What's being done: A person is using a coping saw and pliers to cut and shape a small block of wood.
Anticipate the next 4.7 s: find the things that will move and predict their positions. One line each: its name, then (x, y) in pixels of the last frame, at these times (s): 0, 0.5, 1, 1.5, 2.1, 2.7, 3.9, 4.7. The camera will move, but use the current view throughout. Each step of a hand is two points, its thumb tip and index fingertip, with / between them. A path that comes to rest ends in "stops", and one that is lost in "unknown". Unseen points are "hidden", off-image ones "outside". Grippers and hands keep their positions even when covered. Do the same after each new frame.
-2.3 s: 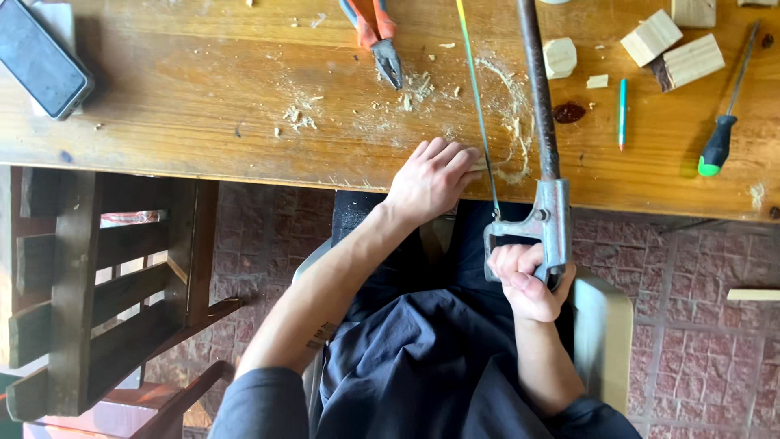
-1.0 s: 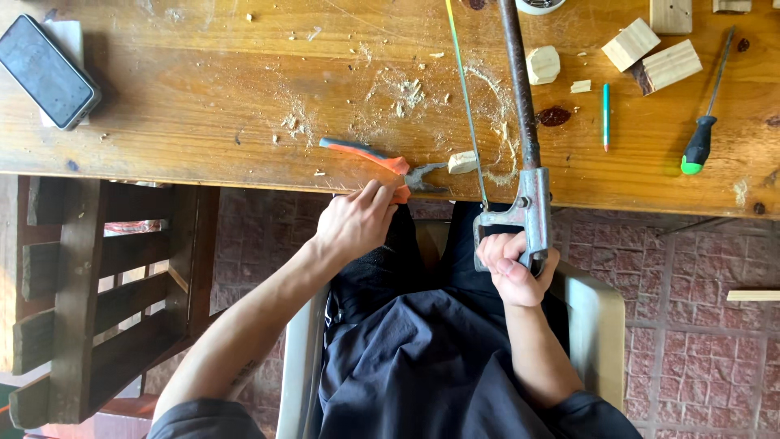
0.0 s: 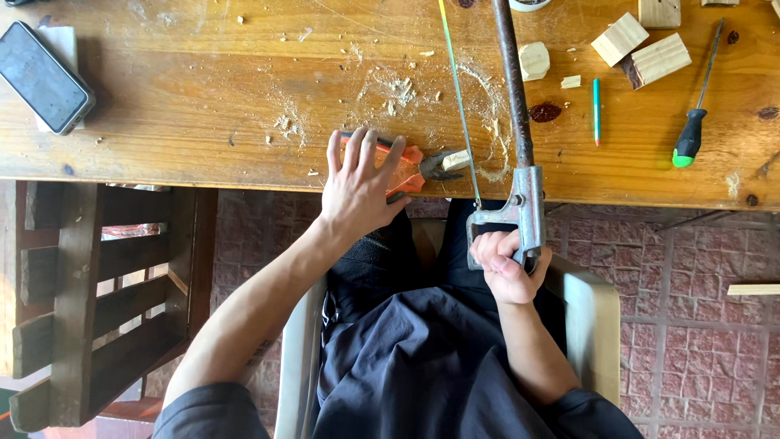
metal-framed hacksaw: (523, 141) (519, 143) (524, 156) (526, 165) (531, 137) (538, 173) (532, 158) (543, 170)
small pale wood block: (457, 160) (454, 155) (456, 152) (458, 145) (460, 149) (458, 138) (453, 127) (454, 134)
left hand: (406, 203)/(401, 143) (385, 204)/(394, 143) (385, 202)/(395, 147) (395, 201)/(395, 148) (396, 197)/(398, 151) (400, 192)/(395, 146) (384, 200)/(392, 143) (393, 201)/(393, 145)
right hand: (493, 261)/(504, 266) (481, 262)/(492, 268) (480, 270)/(490, 275) (490, 278)/(501, 281) (510, 256)/(497, 258) (501, 292)/(512, 293) (497, 271)/(508, 276) (524, 294)/(532, 295)

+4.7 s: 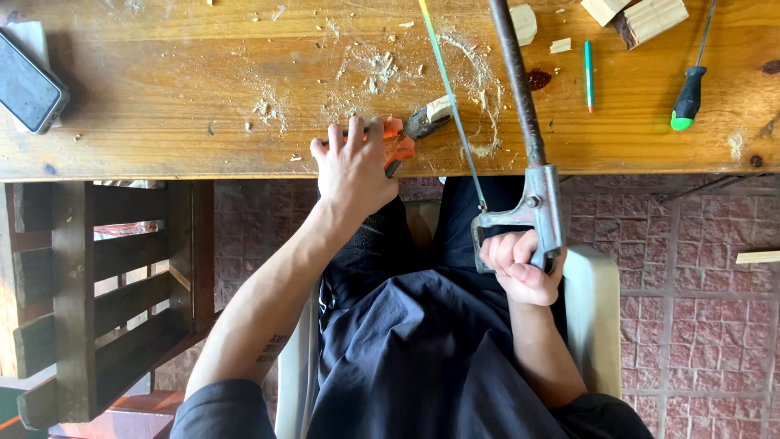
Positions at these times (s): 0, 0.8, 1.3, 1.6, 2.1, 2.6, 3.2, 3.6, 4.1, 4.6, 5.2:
metal-framed hacksaw: (533, 140) (538, 135) (526, 136) (528, 149) (523, 139) (541, 154) (545, 123) (549, 125) (530, 93) (547, 110) (551, 112)
small pale wood block: (440, 109) (440, 105) (441, 108) (440, 110) (438, 104) (445, 116) (441, 106) (443, 106) (449, 114) (456, 125) (447, 107)
right hand: (517, 271)/(525, 272) (509, 270)/(515, 267) (484, 263)/(492, 260) (485, 264)/(493, 265) (487, 257)/(494, 257) (507, 260)/(505, 270) (521, 243)/(523, 249) (525, 249)/(526, 255) (534, 221)/(536, 223) (526, 238)/(529, 239) (535, 241)/(539, 243)

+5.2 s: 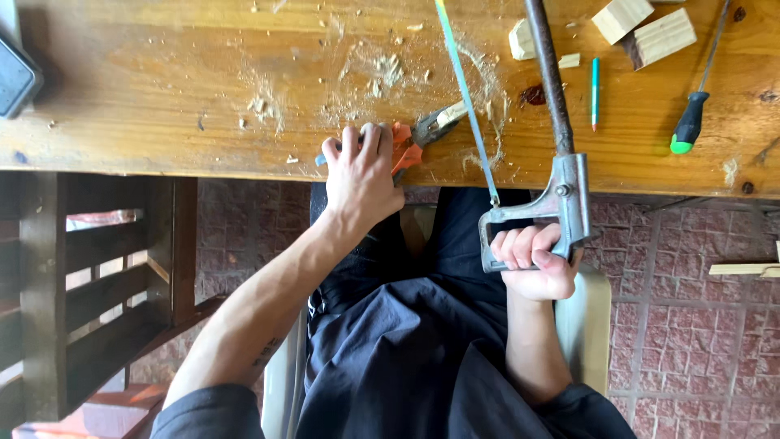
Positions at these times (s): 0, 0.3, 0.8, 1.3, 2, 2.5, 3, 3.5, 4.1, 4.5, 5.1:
metal-framed hacksaw: (561, 128) (548, 136) (564, 147) (571, 153) (574, 155) (573, 147) (561, 115) (577, 140) (581, 151) (577, 152) (581, 139)
right hand: (536, 258)/(540, 260) (526, 259)/(531, 261) (542, 273)/(546, 274) (541, 279)/(546, 278) (547, 279)/(548, 283) (545, 276)/(547, 282) (541, 246)/(540, 249) (554, 275)/(554, 276) (561, 275)/(557, 277) (551, 274)/(549, 275) (556, 267)/(553, 270)

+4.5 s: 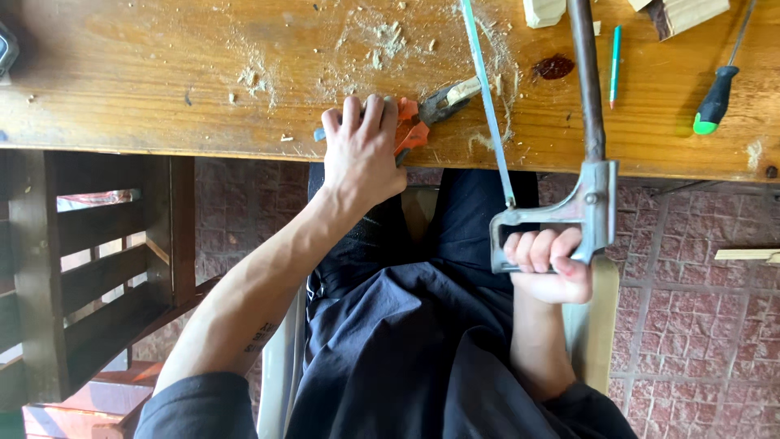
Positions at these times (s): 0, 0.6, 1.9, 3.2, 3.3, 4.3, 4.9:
metal-framed hacksaw: (594, 134) (599, 120) (595, 137) (573, 112) (575, 110) (570, 120) (577, 146)
orange-handled pliers: (407, 123) (413, 123) (416, 131) (405, 111) stops
small pale wood block: (464, 90) (474, 92) (478, 106) (472, 91) (473, 90) stops
left hand: (387, 168)/(392, 113) (385, 168)/(397, 111) (396, 169)/(403, 112) (419, 124)/(379, 85) (420, 118)/(379, 85) (416, 92)/(387, 100) (415, 92)/(389, 101)
right hand: (560, 264)/(557, 265) (565, 257)/(562, 260) (562, 272)/(563, 267) (529, 251)/(537, 255) (530, 250)/(537, 253) (520, 253)/(529, 259) (536, 272)/(544, 272)

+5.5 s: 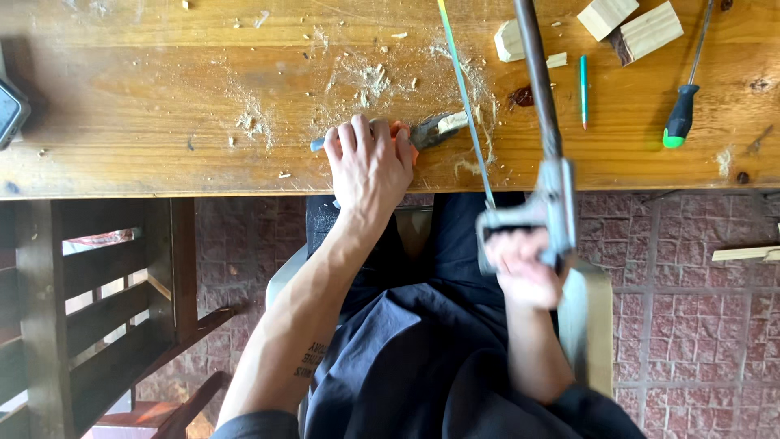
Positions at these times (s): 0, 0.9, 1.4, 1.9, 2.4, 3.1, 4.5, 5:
metal-framed hacksaw: (550, 134) (549, 116) (550, 115) (564, 137) (563, 175) (559, 113) (535, 158) (535, 130)
orange-handled pliers: (397, 141) (396, 141) (397, 141) (400, 138) (397, 141) (407, 148) (393, 124) (391, 122)
small pale wood block: (455, 121) (455, 121) (455, 121) (458, 118) (455, 122) (467, 134) (447, 96) (446, 95)
left hand: (405, 129)/(380, 133) (404, 129)/(381, 134) (404, 130)/(381, 136) (406, 129)/(384, 135) (405, 129)/(382, 133) (417, 131)/(394, 135) (400, 111)/(377, 116) (400, 114)/(379, 119)
right hand: (526, 265)/(527, 261) (521, 250)/(525, 249) (525, 255)/(527, 252) (535, 276)/(534, 278) (546, 294)/(539, 296) (523, 249)/(530, 247) (513, 278)/(524, 284) (508, 248)/(515, 253)

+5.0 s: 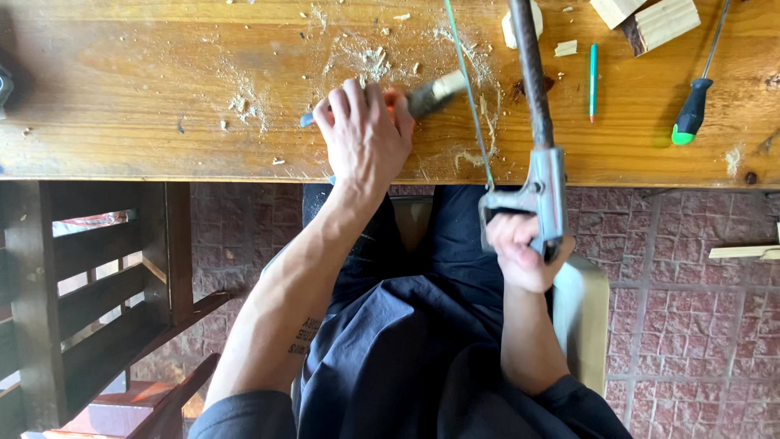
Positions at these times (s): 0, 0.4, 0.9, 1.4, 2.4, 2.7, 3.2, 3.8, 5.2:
metal-framed hacksaw: (541, 124) (541, 162) (557, 169) (565, 155) (562, 98) (569, 159) (572, 127) (564, 126) (556, 118)
orange-handled pliers: (391, 111) (398, 118) (398, 121) (398, 117) (400, 119) (398, 122) (403, 122) (393, 112) (396, 128)
small pale wood block: (450, 84) (459, 98) (458, 101) (459, 96) (462, 101) (459, 104) (462, 105) (450, 85) (457, 118)
left hand: (401, 102)/(379, 107) (408, 98)/(379, 103) (407, 98)/(378, 104) (407, 102)/(380, 106) (411, 100)/(384, 103) (407, 101)/(379, 103) (412, 109)/(384, 108) (404, 101)/(374, 101) (408, 119)/(383, 116)
right hand: (507, 246)/(514, 251) (504, 269)/(508, 272) (512, 276)/(517, 280) (515, 276)/(519, 276) (513, 232)/(515, 230) (520, 276)/(520, 277) (519, 255)/(518, 254) (525, 260)/(527, 258) (497, 249)/(503, 249)

